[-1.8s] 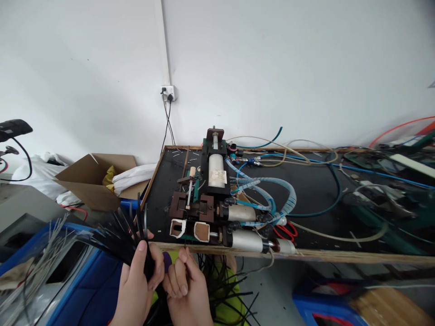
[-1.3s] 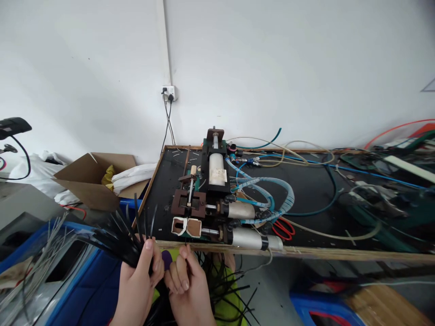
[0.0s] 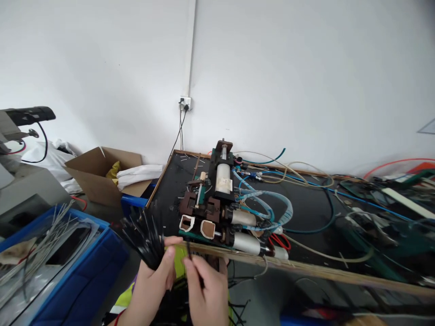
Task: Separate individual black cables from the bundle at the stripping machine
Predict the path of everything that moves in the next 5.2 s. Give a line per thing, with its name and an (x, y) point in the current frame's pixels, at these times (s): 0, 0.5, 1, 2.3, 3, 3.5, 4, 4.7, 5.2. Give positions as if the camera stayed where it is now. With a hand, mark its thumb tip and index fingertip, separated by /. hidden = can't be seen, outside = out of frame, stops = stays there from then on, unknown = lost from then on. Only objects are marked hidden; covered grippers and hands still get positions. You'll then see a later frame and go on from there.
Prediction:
bundle of black cables: (150, 247) (148, 232) (149, 232) (144, 269) (149, 244) (152, 236) (152, 232) (151, 232) (148, 239)
single black cable: (190, 254) (198, 248) (195, 243) hidden hidden hidden hidden hidden hidden
single black cable: hidden hidden hidden (188, 255) (185, 255) (184, 261) (199, 243) (196, 242) (198, 255)
left hand: (175, 247)/(179, 245) (163, 229)/(171, 222) (166, 229)/(167, 217) (168, 273)/(169, 278) (179, 244)/(177, 243) (177, 234)/(172, 235) (170, 229)/(165, 239) (173, 232)/(167, 242) (172, 237)/(167, 246)
right hand: (191, 259)/(182, 273) (203, 256)/(190, 274) (197, 242)/(193, 260) unknown

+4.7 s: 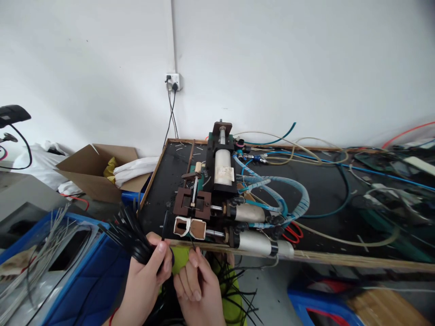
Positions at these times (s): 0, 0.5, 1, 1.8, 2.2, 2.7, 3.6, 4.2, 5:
bundle of black cables: (137, 243) (133, 253) (147, 265) (138, 243) (138, 234) (139, 237) (135, 286) (138, 280) (135, 245)
single black cable: (193, 247) (197, 261) hidden hidden hidden hidden hidden hidden hidden
single black cable: hidden (165, 236) (190, 258) (190, 260) (193, 248) (191, 247) hidden hidden hidden
single black cable: hidden hidden hidden hidden hidden hidden (194, 268) (239, 283) (194, 255)
left hand: (163, 239)/(160, 250) (161, 248)/(159, 257) (178, 271)/(180, 275) (166, 235)/(167, 225) (153, 231)/(160, 234) (154, 232)/(164, 232) (169, 291)/(163, 289) (171, 271)/(171, 277) (152, 238)/(158, 229)
right hand: (198, 249)/(192, 267) (200, 278)/(189, 296) (216, 289)/(210, 273) (194, 266)/(184, 286) (196, 251)/(189, 268) (195, 249)/(187, 265) (217, 302)/(213, 300) (234, 291)/(218, 287) (197, 260)/(186, 273)

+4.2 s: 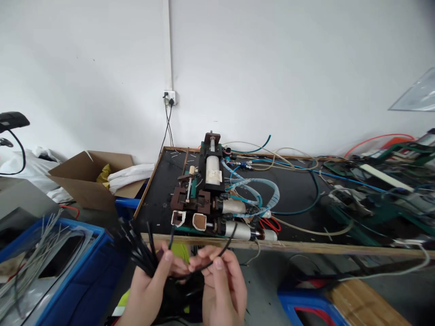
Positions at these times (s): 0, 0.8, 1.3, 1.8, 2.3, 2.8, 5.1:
bundle of black cables: (144, 257) (140, 232) (139, 229) (139, 237) (150, 257) (143, 244) (141, 264)
single black cable: (223, 251) (189, 241) (188, 235) (189, 240) hidden hidden hidden
single black cable: hidden hidden (164, 213) (163, 222) (187, 245) (177, 242) hidden
left hand: (171, 249)/(170, 257) (155, 225)/(159, 221) (160, 225)/(157, 227) (161, 230)/(158, 242) (174, 257)/(179, 258) (171, 239)/(171, 234) (165, 264)/(167, 267)
right hand: (219, 255)/(208, 256) (192, 243)/(183, 256) (190, 236)/(184, 244) (186, 244)/(178, 256) (221, 263)/(218, 257) (183, 248)/(178, 253) (199, 271)/(194, 262)

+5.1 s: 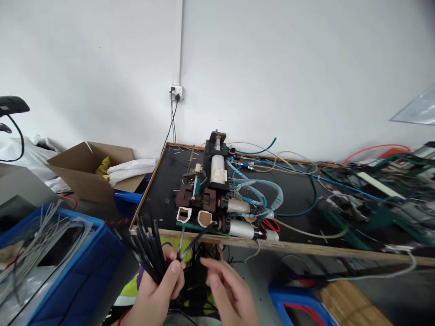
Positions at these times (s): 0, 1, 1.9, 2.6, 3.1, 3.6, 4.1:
bundle of black cables: (151, 257) (147, 227) (144, 226) (149, 244) (151, 249) (153, 236) (147, 227)
single black cable: (191, 245) (195, 234) (191, 230) hidden hidden hidden hidden
single black cable: hidden hidden hidden (178, 230) (226, 252) (197, 245) (194, 227)
left hand: (175, 258)/(175, 261) (164, 221)/(171, 218) (164, 218)/(161, 225) (173, 239)/(172, 245) (183, 248)/(191, 242) (177, 233)/(175, 228) (163, 223)/(161, 231)
right hand: (209, 267)/(202, 258) (199, 238)/(191, 254) (193, 230)/(189, 241) unknown

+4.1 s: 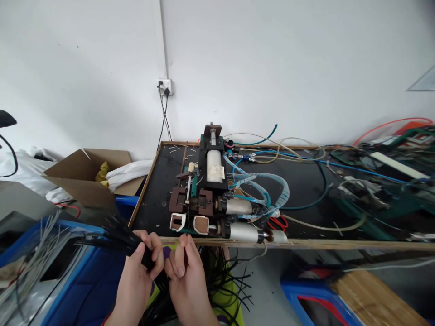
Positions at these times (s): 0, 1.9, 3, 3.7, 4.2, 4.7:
bundle of black cables: (129, 244) (139, 276) (130, 238) (129, 238) (129, 252) (144, 268)
single black cable: hidden (176, 252) (193, 245) (186, 237) (190, 244) hidden
left hand: (148, 237)/(148, 245) (172, 269)/(170, 279) (143, 231)/(155, 227) (149, 230)/(149, 238) (149, 241)/(150, 253) (168, 260)/(176, 270)
right hand: (188, 235)/(181, 244) (248, 290)/(246, 285) (197, 253)/(187, 281) (189, 239)/(186, 256) (189, 251)/(177, 271) (219, 273)/(210, 261)

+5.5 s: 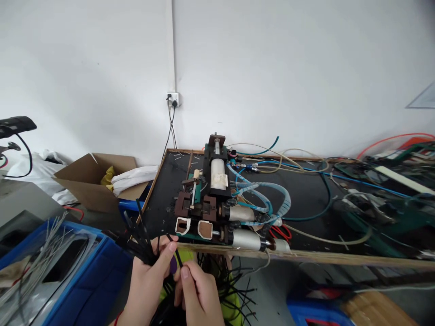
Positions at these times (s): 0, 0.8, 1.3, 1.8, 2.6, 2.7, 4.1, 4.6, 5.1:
bundle of black cables: (143, 248) (137, 238) (137, 248) (156, 268) (141, 241) (141, 240) (131, 253) (153, 275) hidden
single black cable: (178, 257) (191, 239) (195, 245) hidden hidden hidden hidden hidden hidden
single black cable: hidden hidden (162, 228) (190, 252) (194, 250) (194, 249) (190, 256) hidden hidden
single black cable: hidden hidden hidden hidden hidden hidden hidden (190, 252) (175, 252)
left hand: (175, 242)/(173, 240) (157, 231)/(153, 239) (164, 239)/(159, 250) (181, 266)/(182, 268) (164, 235)/(165, 229) (163, 235)/(165, 229) (158, 246)/(155, 257) (187, 278)/(178, 293) unknown
right hand: (182, 263)/(174, 280) (191, 239)/(186, 251) (197, 251)/(185, 266) (236, 282)/(228, 275) (197, 256)/(188, 281) (197, 254)/(188, 277) (197, 270)/(192, 288) (190, 266)/(186, 276) (181, 265)/(175, 275)

